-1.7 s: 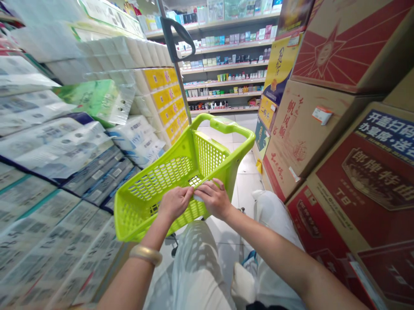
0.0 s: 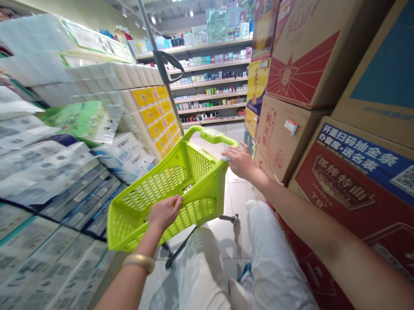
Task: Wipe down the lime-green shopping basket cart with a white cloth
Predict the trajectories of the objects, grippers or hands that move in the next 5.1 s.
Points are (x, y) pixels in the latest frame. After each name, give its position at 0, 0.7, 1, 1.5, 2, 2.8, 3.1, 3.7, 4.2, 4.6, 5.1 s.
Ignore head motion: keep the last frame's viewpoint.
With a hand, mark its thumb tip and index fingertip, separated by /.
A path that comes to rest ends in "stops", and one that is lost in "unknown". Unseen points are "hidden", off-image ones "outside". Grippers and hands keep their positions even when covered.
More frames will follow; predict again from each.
lime-green shopping basket cart: (176, 189) (175, 186) (176, 187) (179, 186) (181, 182) (179, 185) (176, 184) (176, 187) (177, 193) (172, 196) (173, 193)
white cloth: (225, 158) (218, 167) (232, 160) (228, 180) (224, 196) (215, 187) (217, 182) (222, 173) (221, 162) (207, 171) (208, 167)
left hand: (180, 199)/(179, 205) (169, 191)/(170, 196) (170, 194)/(171, 199) (159, 195)/(162, 186) (210, 180)/(217, 173) (193, 184)/(196, 171) (190, 192)/(195, 178) (184, 210)/(193, 219) (171, 226)/(183, 235) (204, 227)/(208, 216) (215, 223)/(226, 206)
right hand: (229, 159)/(220, 157) (224, 169)/(215, 166) (236, 162)/(228, 159) (231, 183)/(222, 176) (232, 207)/(217, 200) (219, 193)/(211, 189) (196, 200)/(197, 196) (226, 179)/(216, 175) (224, 166)/(214, 164) (205, 172)/(204, 176) (204, 171)/(208, 177)

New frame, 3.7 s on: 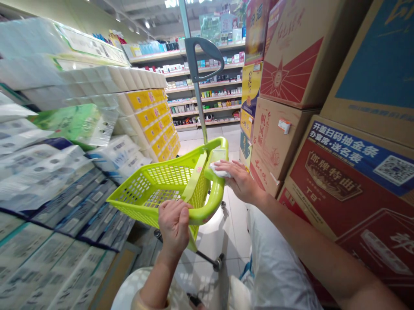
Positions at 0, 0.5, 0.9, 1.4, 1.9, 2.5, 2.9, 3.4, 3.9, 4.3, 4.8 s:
lime-green shopping basket cart: (176, 185) (177, 192) (173, 193) (173, 192) (174, 191) (173, 193) (173, 192) (172, 191) (168, 192) stops
white cloth: (220, 171) (219, 161) (206, 170) (206, 166) (206, 180) (228, 167) (223, 199) (227, 185) (219, 171) (213, 165) (218, 156)
left hand: (184, 207)/(193, 216) (172, 223)/(184, 232) (205, 222)/(208, 211) (215, 219)/(225, 202) (215, 225)/(221, 201) (211, 226)/(213, 200) (209, 227)/(213, 199) (206, 226)/(215, 197) (204, 224)/(209, 197) (201, 225)/(207, 201) (200, 225)/(202, 203)
right hand: (224, 176)/(215, 173) (222, 165)/(212, 163) (203, 171)/(203, 175) (202, 170)/(207, 175) (206, 185)/(198, 183) (233, 168)/(224, 161) (221, 220)/(225, 196) (227, 195)/(224, 176) (223, 180)/(213, 172) (220, 170)/(209, 168) (221, 159)/(215, 160)

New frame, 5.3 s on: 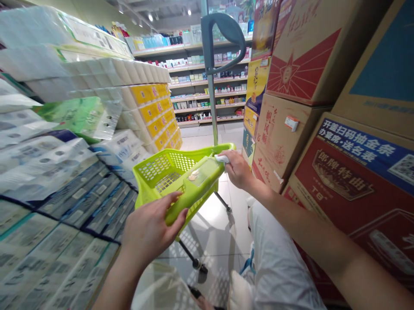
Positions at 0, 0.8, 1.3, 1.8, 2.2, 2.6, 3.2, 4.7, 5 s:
lime-green shopping basket cart: (182, 179) (186, 183) (185, 186) (184, 184) (184, 186) (183, 187) (181, 188) (180, 190) (179, 191)
white cloth: (221, 159) (204, 178) (190, 186) (210, 165) (216, 168) (195, 215) (190, 231) (239, 151) (232, 165)
left hand: (183, 208)/(179, 196) (196, 222)/(191, 203) (199, 231)/(193, 210) (200, 227)/(194, 211) (201, 233)/(195, 212) (195, 233)/(186, 200) (168, 224)/(178, 204) (194, 231)/(190, 229) (192, 236)/(188, 233)
right hand: (226, 162)/(217, 159) (210, 181)/(199, 177) (189, 182)/(198, 188) (208, 163)/(216, 169) (222, 173)/(211, 171) (203, 238)/(184, 224) (201, 250)/(180, 242) (243, 157)/(234, 153) (237, 167)/(228, 164)

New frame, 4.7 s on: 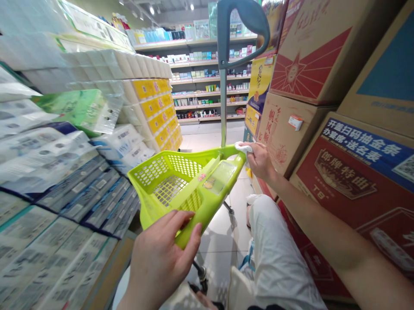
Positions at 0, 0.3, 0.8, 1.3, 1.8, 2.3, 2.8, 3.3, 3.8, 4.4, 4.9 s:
white cloth: (243, 148) (236, 162) (238, 158) (226, 162) (212, 168) (212, 166) (218, 170) (220, 205) (234, 198) (234, 203) (218, 192)
left hand: (200, 225)/(195, 223) (199, 229)/(194, 227) (198, 237)/(194, 232) (198, 233)/(195, 231) (198, 234)/(196, 229) (198, 233)/(196, 231) (196, 239)/(195, 232) (195, 239)/(193, 231) (194, 240)/(192, 230) (196, 238)/(194, 227) (199, 232)/(196, 224)
right hand: (247, 154)/(238, 151) (241, 164)/(232, 161) (242, 159)/(234, 160) (230, 163)/(223, 167) (213, 170)/(215, 176) (214, 166)/(218, 173) (221, 172)/(215, 173) (231, 221)/(216, 211) (236, 209)/(231, 199) (229, 209)/(229, 205) (225, 202)/(213, 196)

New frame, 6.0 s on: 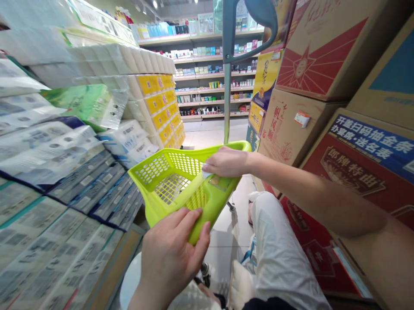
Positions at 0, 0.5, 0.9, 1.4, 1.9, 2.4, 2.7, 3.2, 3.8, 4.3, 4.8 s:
white cloth: (206, 171) (200, 181) (216, 158) (218, 164) (224, 167) (215, 200) (229, 181) (231, 168) (224, 170) (227, 161) (218, 172)
right hand: (202, 169)/(211, 175) (197, 177)/(205, 182) (214, 157)/(221, 164) (215, 164)/(221, 170) (227, 171)/(220, 172) (225, 214)/(210, 208) (232, 198)/(222, 190) (228, 177)/(224, 176) (222, 176)/(219, 174) (225, 166)/(221, 167) (221, 173)/(212, 173)

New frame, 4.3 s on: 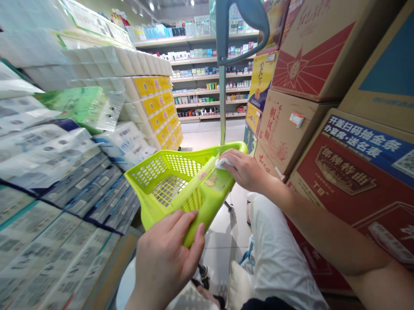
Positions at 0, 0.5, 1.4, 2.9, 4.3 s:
white cloth: (223, 163) (215, 173) (196, 202) (211, 177) (231, 168)
right hand: (221, 167)/(217, 169) (218, 175)/(208, 174) (198, 201)/(195, 202) (210, 176)/(207, 180) (234, 177)/(224, 173)

